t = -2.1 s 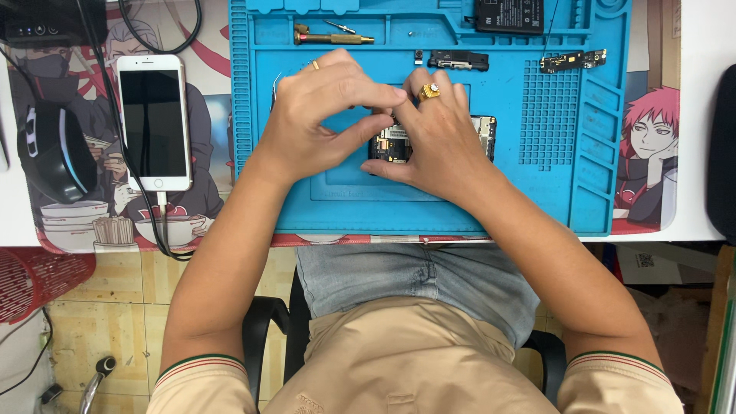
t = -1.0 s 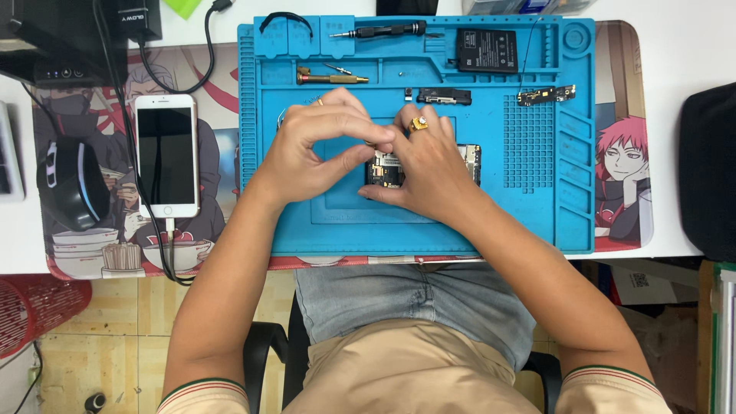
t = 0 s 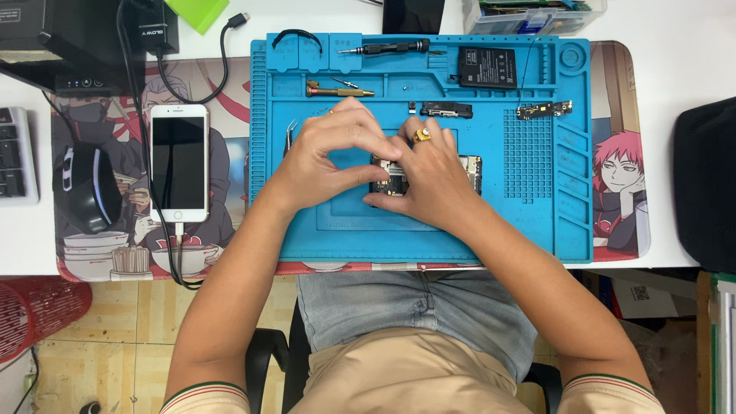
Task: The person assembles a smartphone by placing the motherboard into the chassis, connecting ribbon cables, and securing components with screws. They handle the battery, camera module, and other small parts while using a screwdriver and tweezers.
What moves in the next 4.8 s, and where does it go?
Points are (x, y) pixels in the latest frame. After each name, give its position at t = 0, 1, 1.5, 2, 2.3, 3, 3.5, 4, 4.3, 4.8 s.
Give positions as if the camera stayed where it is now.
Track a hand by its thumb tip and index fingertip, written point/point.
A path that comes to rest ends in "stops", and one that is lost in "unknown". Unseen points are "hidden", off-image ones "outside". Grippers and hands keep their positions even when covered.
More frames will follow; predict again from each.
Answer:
brass precision screwdriver: (384, 162) (364, 117) (283, 73) (285, 75) (286, 74) (353, 110) (358, 112) (361, 113) (361, 121) (380, 149)
left hand: (392, 168)/(398, 157) (373, 139)/(368, 77) (297, 78)/(273, 41) (293, 77)/(270, 41) (299, 77)/(275, 47) (369, 119)/(336, 71) (376, 122)/(345, 74) (377, 125)/(349, 76) (378, 134)/(357, 89) (386, 156)/(387, 132)
right hand: (366, 200)/(389, 159) (374, 216)/(379, 150) (379, 203)/(374, 152) (379, 200)/(375, 150) (379, 201)/(375, 149) (384, 153)/(392, 142) (387, 151)/(397, 150) (387, 151)/(400, 151) (370, 184)/(384, 143) (368, 201)/(383, 144)

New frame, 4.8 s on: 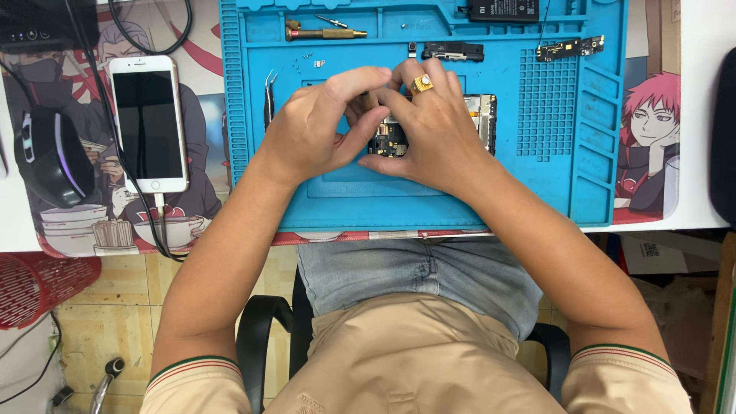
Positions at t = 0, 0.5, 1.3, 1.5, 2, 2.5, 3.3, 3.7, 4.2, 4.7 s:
brass precision screwdriver: (373, 101) (378, 113) (379, 109) (378, 110) (382, 116) (384, 117) (385, 120) (384, 116) stops
left hand: (381, 110)/(380, 79) (389, 116)/(391, 91) (393, 119)/(388, 96) (393, 117)/(387, 96) (391, 121)/(393, 104) (385, 115)/(400, 106) (394, 121)/(400, 111) (387, 115)/(403, 109) (391, 124)/(403, 112) (389, 115)/(397, 104)
right hand: (364, 163)/(378, 96) (363, 154)/(377, 95) (361, 161)/(376, 104) (362, 161)/(377, 97) (362, 162)/(374, 99) (360, 163)/(377, 119) (360, 159)/(374, 110) (361, 161)/(387, 121) (359, 161)/(376, 113) (361, 161)/(376, 110)

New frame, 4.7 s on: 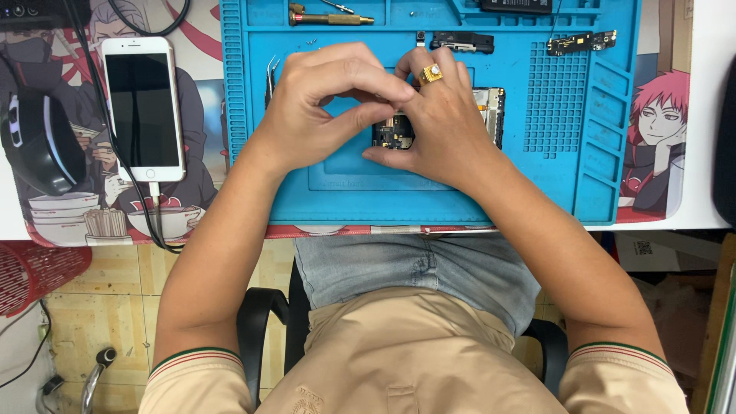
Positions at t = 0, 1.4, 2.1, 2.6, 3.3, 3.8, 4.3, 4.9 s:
brass precision screwdriver: (394, 103) (394, 111) (307, 29) (271, 21) (295, 24) (346, 38) (354, 49) (389, 115)
left hand: (400, 105)/(409, 95) (397, 112)/(420, 102) (303, 13)/outside outside outside (363, 42)/outside (376, 59)/(339, 14) (395, 114)/(399, 103)
right hand: (365, 153)/(382, 100) (363, 150)/(389, 111) (365, 163)/(372, 79) (371, 153)/(372, 79) (371, 130)/(384, 73) (382, 99)/(392, 90) (383, 101)/(399, 100) (384, 142)/(387, 103)

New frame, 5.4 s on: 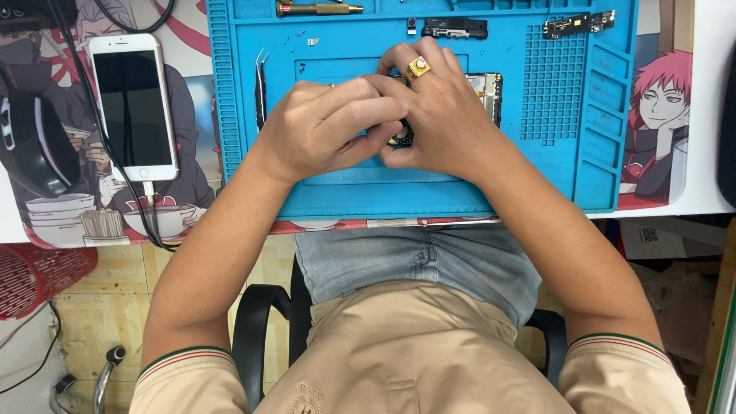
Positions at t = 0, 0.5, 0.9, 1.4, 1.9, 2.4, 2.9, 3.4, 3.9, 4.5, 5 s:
left hand: (396, 117)/(398, 108) (400, 132)/(404, 125) (397, 140)/(401, 130) (397, 139)/(406, 133) (395, 149)/(406, 143) (391, 143)/(402, 138) (393, 150)/(405, 142) (392, 148)/(401, 143) (390, 145)/(402, 141) (393, 150)/(407, 143) (391, 125)/(421, 85)
right hand: (381, 133)/(368, 89) (381, 141)/(378, 95) (377, 139)/(376, 97) (382, 138)/(392, 114) (384, 143)/(390, 112) (382, 139)/(388, 110) (386, 144)/(386, 109) (384, 141)/(387, 109) (383, 141)/(386, 109) (382, 142)/(386, 109) (385, 146)/(392, 119)

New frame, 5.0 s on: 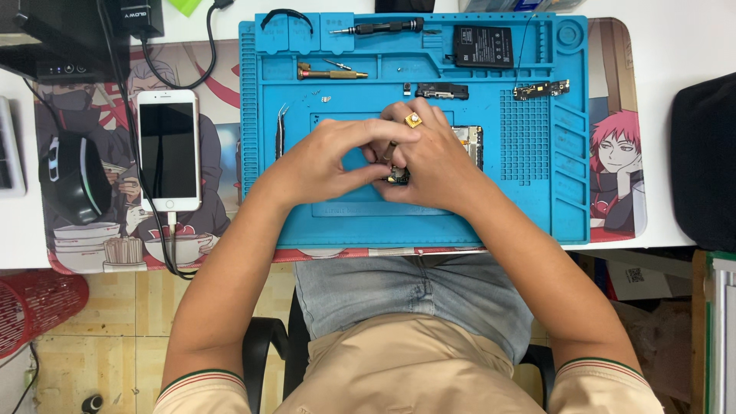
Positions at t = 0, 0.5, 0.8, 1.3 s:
brass precision screwdriver: (391, 151) (281, 64) (284, 50) (299, 70)
left hand: (394, 167)/(418, 136) (290, 58)/(268, 35) (291, 63)/(317, 69) (323, 98)/(318, 91)
right hand: (386, 186)/(393, 164) (387, 187)/(374, 131) (381, 184)/(375, 129) (385, 187)/(377, 125)

